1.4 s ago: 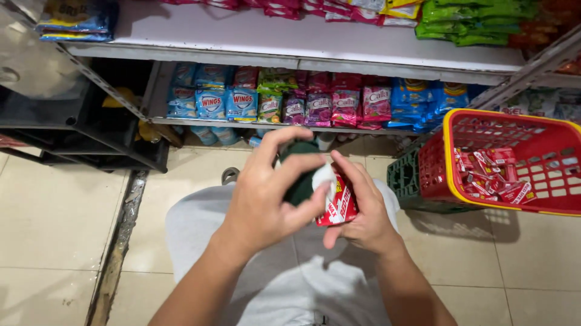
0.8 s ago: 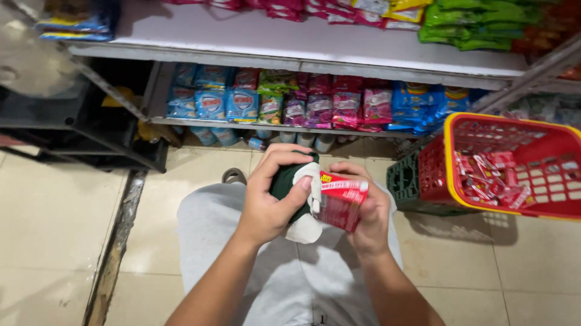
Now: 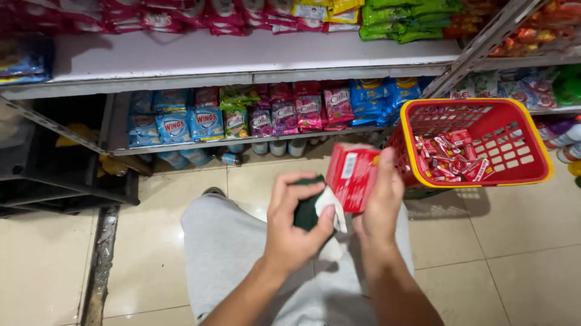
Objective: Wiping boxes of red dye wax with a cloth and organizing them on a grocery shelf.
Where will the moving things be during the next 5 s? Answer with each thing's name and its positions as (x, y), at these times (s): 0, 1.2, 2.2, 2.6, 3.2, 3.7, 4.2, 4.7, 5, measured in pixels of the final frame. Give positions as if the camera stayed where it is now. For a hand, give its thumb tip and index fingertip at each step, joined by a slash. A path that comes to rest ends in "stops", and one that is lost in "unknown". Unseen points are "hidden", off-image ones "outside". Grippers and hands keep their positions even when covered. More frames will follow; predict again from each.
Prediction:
green and white cloth: (318, 213) (297, 211) (306, 175) (303, 179) (359, 187) (403, 188) (403, 184) (389, 156) (319, 182)
red dye wax box: (352, 177) (311, 150) outside outside hidden hidden hidden hidden hidden
red dye wax box: hidden hidden hidden hidden hidden hidden hidden (397, 142) (337, 157)
left hand: (333, 206)/(323, 184) (301, 207)/(267, 132) (301, 171)/(292, 131) (300, 171)/(296, 139) (353, 161)/(364, 162) (405, 177)/(396, 170) (408, 175)/(402, 167) (407, 162)/(390, 131) (340, 194)/(327, 156)
right hand: (394, 148)/(366, 158) (331, 186)/(340, 161) outside outside (470, 133)/(472, 126) (446, 171)/(447, 170) (442, 169)/(451, 165) (385, 172)/(404, 135) (361, 170)/(351, 146)

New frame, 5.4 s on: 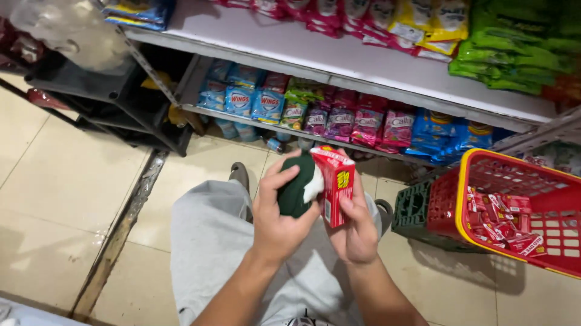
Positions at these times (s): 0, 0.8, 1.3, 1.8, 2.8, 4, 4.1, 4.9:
green and white cloth: (300, 184) (380, 212) (393, 210) (364, 205) (353, 194) (319, 188) (310, 191) (335, 207)
red dye wax box: (335, 183) (392, 191) (408, 203) (374, 191) (381, 209) (350, 185) (342, 183) (376, 183)
left hand: (321, 207)/(297, 172) (377, 234)/(403, 215) (402, 241)/(420, 203) (379, 232)/(387, 198) (379, 215)/(374, 183) (350, 208)/(333, 174) (340, 207)/(323, 174) (359, 221)/(351, 189)
right hand: (342, 201)/(340, 154) (416, 197)/(398, 162) (438, 202)/(409, 174) (391, 197)/(376, 167) (398, 211)/(388, 174) (362, 201)/(337, 183) (361, 193)/(331, 175) (377, 197)/(392, 161)

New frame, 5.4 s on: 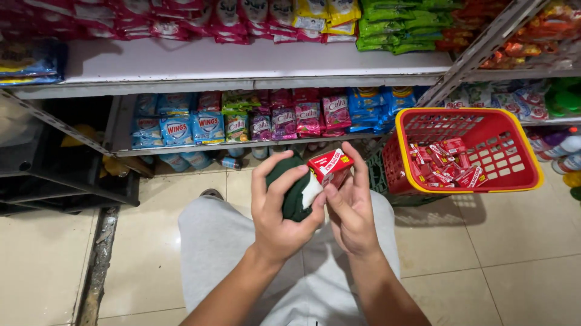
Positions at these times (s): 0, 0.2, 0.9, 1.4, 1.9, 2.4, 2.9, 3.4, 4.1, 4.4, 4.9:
green and white cloth: (296, 188) (299, 203) (257, 213) (268, 177) (311, 205) (280, 203) (259, 187) (288, 175) (291, 205) (271, 183) (264, 201)
red dye wax box: (330, 166) (335, 164) (287, 164) (308, 172) (314, 165) (302, 168) (288, 166) (321, 176) (323, 173) (303, 166) (291, 170)
left hand: (326, 194)/(308, 168) (327, 210)/(311, 182) (285, 219)/(261, 192) (298, 179)/(279, 155) (337, 210)/(325, 183) (302, 210)/(282, 185) (287, 198)/(269, 172) (315, 181)/(300, 156) (316, 219)/(304, 191) (300, 196)/(280, 165) (289, 208)/(275, 184)
right hand: (328, 187)/(348, 146) (344, 174)/(362, 136) (291, 174)/(296, 138) (328, 179)/(318, 148) (338, 177)/(337, 149) (316, 177)/(314, 143) (306, 174)/(296, 150) (337, 180)/(325, 155) (340, 170)/(322, 145) (302, 190)/(310, 149) (296, 186)/(306, 155)

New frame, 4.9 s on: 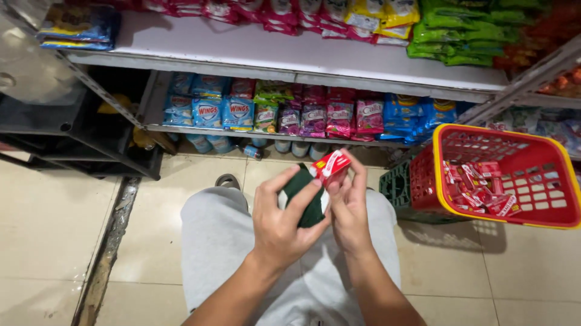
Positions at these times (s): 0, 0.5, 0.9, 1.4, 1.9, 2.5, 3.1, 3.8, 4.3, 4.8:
green and white cloth: (304, 196) (333, 208) (329, 192) (304, 187) (322, 182) (369, 185) (306, 182) (308, 196) (340, 209) (309, 200)
red dye wax box: (330, 167) (372, 181) (371, 181) (336, 177) (359, 182) (388, 188) (332, 184) (355, 163) (365, 173) (349, 161)
left hand: (327, 205)/(319, 180) (356, 216)/(350, 193) (352, 210)/(353, 183) (323, 206)/(319, 171) (346, 201)/(339, 167) (383, 214)/(388, 170) (326, 199)/(319, 166) (331, 202)/(325, 184) (366, 232)/(361, 201) (331, 199)/(314, 180)
right hand: (336, 184)/(347, 153) (385, 189)/(386, 164) (372, 196)/(378, 156) (329, 199)/(328, 161) (323, 242)/(332, 183) (361, 219)/(376, 170) (315, 216)/(317, 167) (396, 146)/(348, 142) (393, 162)/(354, 154) (385, 164)/(361, 131)

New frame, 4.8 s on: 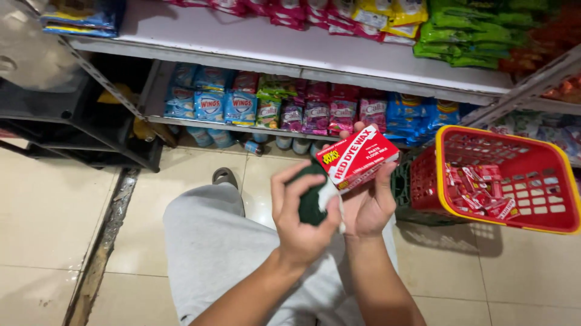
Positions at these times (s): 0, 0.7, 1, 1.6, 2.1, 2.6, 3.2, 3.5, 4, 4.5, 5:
green and white cloth: (317, 196) (333, 209) (359, 200) (369, 226) (370, 215) (438, 192) (461, 138) (445, 136) (429, 135) (425, 136) (469, 149)
red dye wax box: (358, 158) (362, 194) (388, 189) (372, 168) (373, 160) outside outside outside stops
left hand: (340, 196)/(323, 176) (352, 226)/(351, 195) (376, 217)/(374, 185) (375, 237)/(375, 178) (377, 220)/(388, 166) (440, 200)/(456, 137) (472, 145)/(483, 118) (453, 144)/(468, 114) (439, 142)/(450, 115) (434, 139)/(444, 118) (476, 150)/(486, 134)
right hand: (395, 163)/(370, 128) (387, 170)/(344, 154) (432, 168)/(389, 139) (411, 146)/(405, 133) (398, 202)/(401, 168) outside outside outside outside outside outside

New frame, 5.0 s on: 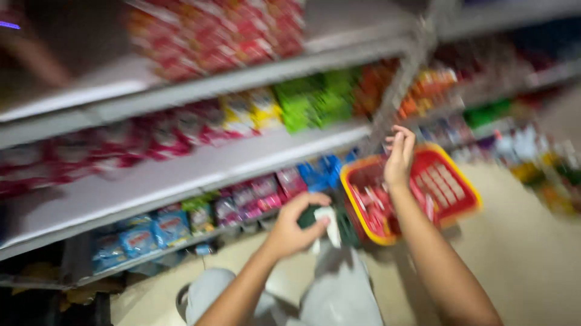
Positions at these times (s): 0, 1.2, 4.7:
green and white cloth: (320, 222) (343, 203) outside
pair of red dye wax boxes: hidden (385, 193) outside
left hand: (325, 221)/(326, 204) (349, 205)/(343, 193) outside
right hand: (401, 134)/(396, 128) (387, 201)/(395, 200) (258, 310)/(224, 303)

